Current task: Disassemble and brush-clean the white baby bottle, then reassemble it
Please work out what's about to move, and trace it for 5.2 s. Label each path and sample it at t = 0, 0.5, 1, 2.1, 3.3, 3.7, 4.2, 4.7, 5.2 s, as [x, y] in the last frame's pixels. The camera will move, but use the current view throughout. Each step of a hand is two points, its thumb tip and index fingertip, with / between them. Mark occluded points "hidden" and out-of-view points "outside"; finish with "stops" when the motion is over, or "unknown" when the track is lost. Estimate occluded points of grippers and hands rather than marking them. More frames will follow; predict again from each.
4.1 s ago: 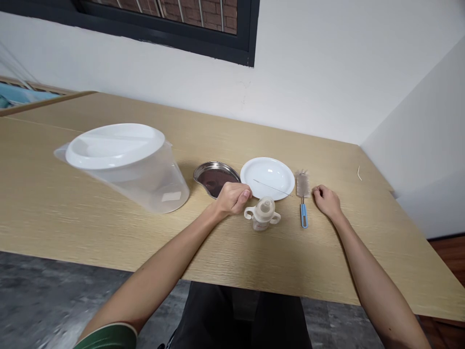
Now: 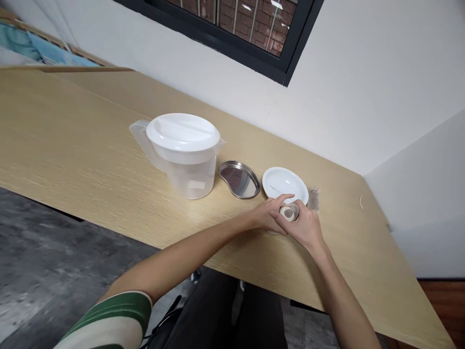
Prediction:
clear bottle cap: [289, 211] [328, 194] [297, 197] [286, 190] stops
white screw collar ring: [288, 213] [287, 216] [286, 216] [287, 214] [287, 216] [289, 212] [293, 205] [301, 201] [304, 202]
clear silicone nipple: hidden [288, 213] [288, 213] [289, 212] [289, 215] [292, 209] [298, 201] [301, 202] [305, 203]
left hand: [286, 231]/[294, 196] [290, 230]/[295, 201] [290, 230]/[291, 207] [285, 234]/[293, 200] [285, 234]/[294, 201] [288, 228]/[293, 197] [291, 228]/[294, 195] [294, 212]/[290, 207] [292, 210]/[290, 215]
right hand: [272, 213]/[287, 211] [317, 195]/[319, 190] [289, 199]/[294, 191] [279, 221]/[287, 211] [282, 226]/[287, 206] [293, 220]/[293, 198] [297, 215]/[298, 195] [305, 208]/[302, 195] [313, 200]/[304, 199]

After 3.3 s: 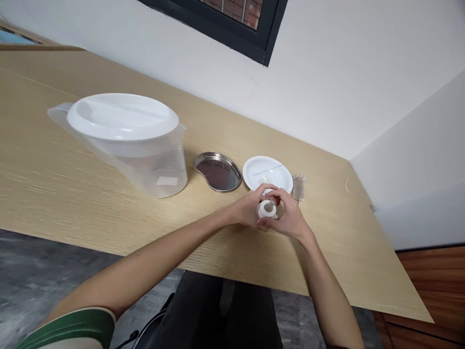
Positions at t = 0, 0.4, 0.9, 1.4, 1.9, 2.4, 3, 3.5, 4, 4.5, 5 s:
white screw collar ring: [267, 208] [268, 204] [273, 196] [281, 191] [284, 192] [285, 191] [299, 183] [289, 185] [288, 185] [288, 185] [297, 183]
clear silicone nipple: [269, 207] [270, 201] [277, 192] [281, 192] [284, 193] [284, 192] [280, 195] stops
left hand: [266, 227]/[275, 191] [270, 220]/[274, 187] [273, 220]/[275, 185] [273, 204]/[270, 198] [272, 202]/[272, 206] [272, 200]/[272, 206] [271, 203]/[267, 209] stops
right hand: [261, 219]/[267, 198] [271, 213]/[272, 188] [276, 206]/[278, 185] [285, 199]/[283, 184] [292, 189]/[284, 188] [293, 188]/[289, 189] [307, 181]/[302, 181] [288, 186]/[293, 180] [288, 186]/[290, 180] [287, 187]/[287, 182] [297, 185]/[301, 179]

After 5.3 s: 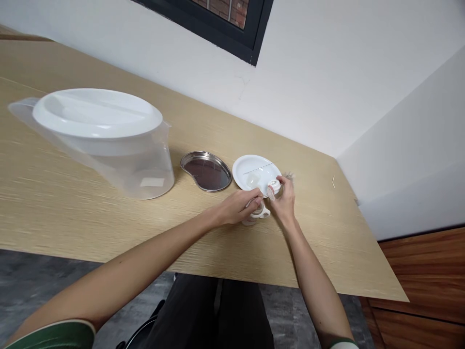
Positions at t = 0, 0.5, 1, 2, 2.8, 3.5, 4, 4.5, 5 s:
white screw collar ring: [275, 186] [262, 183] stops
clear silicone nipple: [270, 194] [271, 194] [274, 193] [292, 184] [289, 185] [286, 190] [286, 190] [287, 184] [275, 171]
left hand: [260, 200]/[257, 205] [261, 200]/[258, 204] [263, 202]/[261, 201] [266, 210]/[265, 197] [267, 212]/[265, 200] [251, 184]/[253, 185] [246, 178]/[248, 182] stops
right hand: [271, 187]/[277, 178] [279, 187]/[277, 181] [266, 196]/[267, 190] [285, 179]/[289, 177] [283, 181]/[289, 181] [298, 188]/[296, 191] [299, 197]/[298, 201] [283, 186]/[284, 187] [278, 172]/[282, 166]

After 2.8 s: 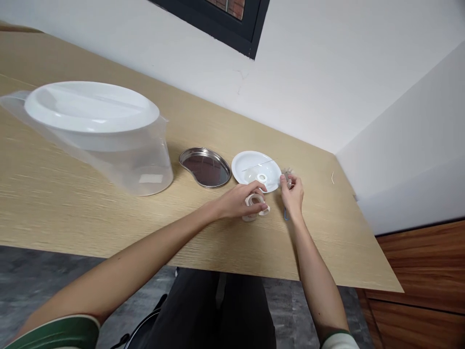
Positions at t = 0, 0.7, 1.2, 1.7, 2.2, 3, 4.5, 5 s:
clear silicone nipple: [288, 181] [285, 186] [285, 186] [286, 180] [274, 167] hidden hidden hidden
translucent pitcher with white lid: [113, 136] [113, 136] [113, 136] [113, 136] [113, 136] [113, 136] [130, 153] [240, 180]
left hand: [267, 208]/[264, 195] [251, 179]/[252, 181] [246, 173]/[248, 177] [246, 173]/[247, 180] [246, 175]/[247, 181] [242, 168]/[237, 178] [10, 89]/[70, 126] [226, 124]/[190, 141]
right hand: [283, 176]/[288, 177] [297, 184]/[295, 187] [299, 193]/[297, 197] [282, 182]/[283, 183] [278, 168]/[281, 162] [303, 172]/[302, 189] [311, 189]/[307, 189] [309, 185]/[302, 187]

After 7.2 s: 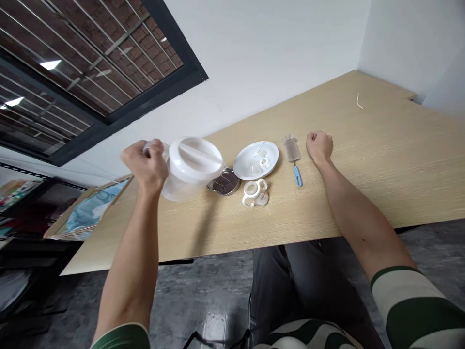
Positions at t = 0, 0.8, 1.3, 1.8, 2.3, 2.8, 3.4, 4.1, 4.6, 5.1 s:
translucent pitcher with white lid: [189, 169] [215, 151] [237, 140] [219, 154] [228, 142] [216, 153] [154, 202] [168, 194] stops
bottle brush with blue handle: [294, 161] [294, 161] [294, 161] [294, 161] [294, 161] [294, 161] [294, 161] [294, 161] [298, 158] [303, 128]
left hand: [161, 139]/[155, 159] [229, 131]/[215, 133] [246, 120]/[231, 122] [233, 131]/[222, 136] [238, 119]/[227, 124] [217, 124]/[205, 133] [93, 196]/[105, 205] [109, 195]/[144, 200] [107, 221]/[81, 219] [254, 160]/[251, 155]
right hand: [313, 135]/[310, 142] [311, 135]/[308, 141] [310, 134]/[307, 141] [311, 135]/[308, 142] [311, 135]/[308, 141] [311, 135]/[308, 141] [312, 139]/[310, 145] [297, 145]/[307, 157] [298, 171]/[302, 172] [302, 138]/[305, 142]

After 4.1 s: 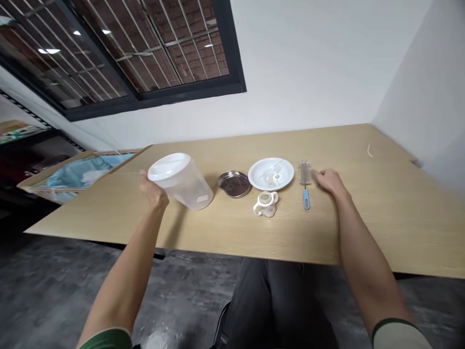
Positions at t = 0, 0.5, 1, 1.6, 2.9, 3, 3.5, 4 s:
clear bottle cap: [268, 176] [268, 176] [268, 176] [268, 175] [246, 168] [246, 168] [243, 167] [242, 167]
bottle brush with blue handle: [305, 184] [310, 182] [321, 158] [319, 151] [277, 162] [276, 158] [269, 163] [269, 164]
left hand: [144, 165]/[165, 179] [136, 188]/[115, 179] [272, 173]/[269, 168] [270, 171]/[268, 172] [249, 172]/[240, 164] [249, 172]/[240, 164] [247, 171]/[237, 162] [245, 169]/[237, 161]
right hand: [313, 171]/[319, 184] [308, 194]/[312, 196] [319, 167]/[320, 171] [320, 162]/[320, 166] [285, 172]/[285, 175] [285, 172]/[284, 172] [280, 174]/[278, 174] [281, 173]/[279, 177]

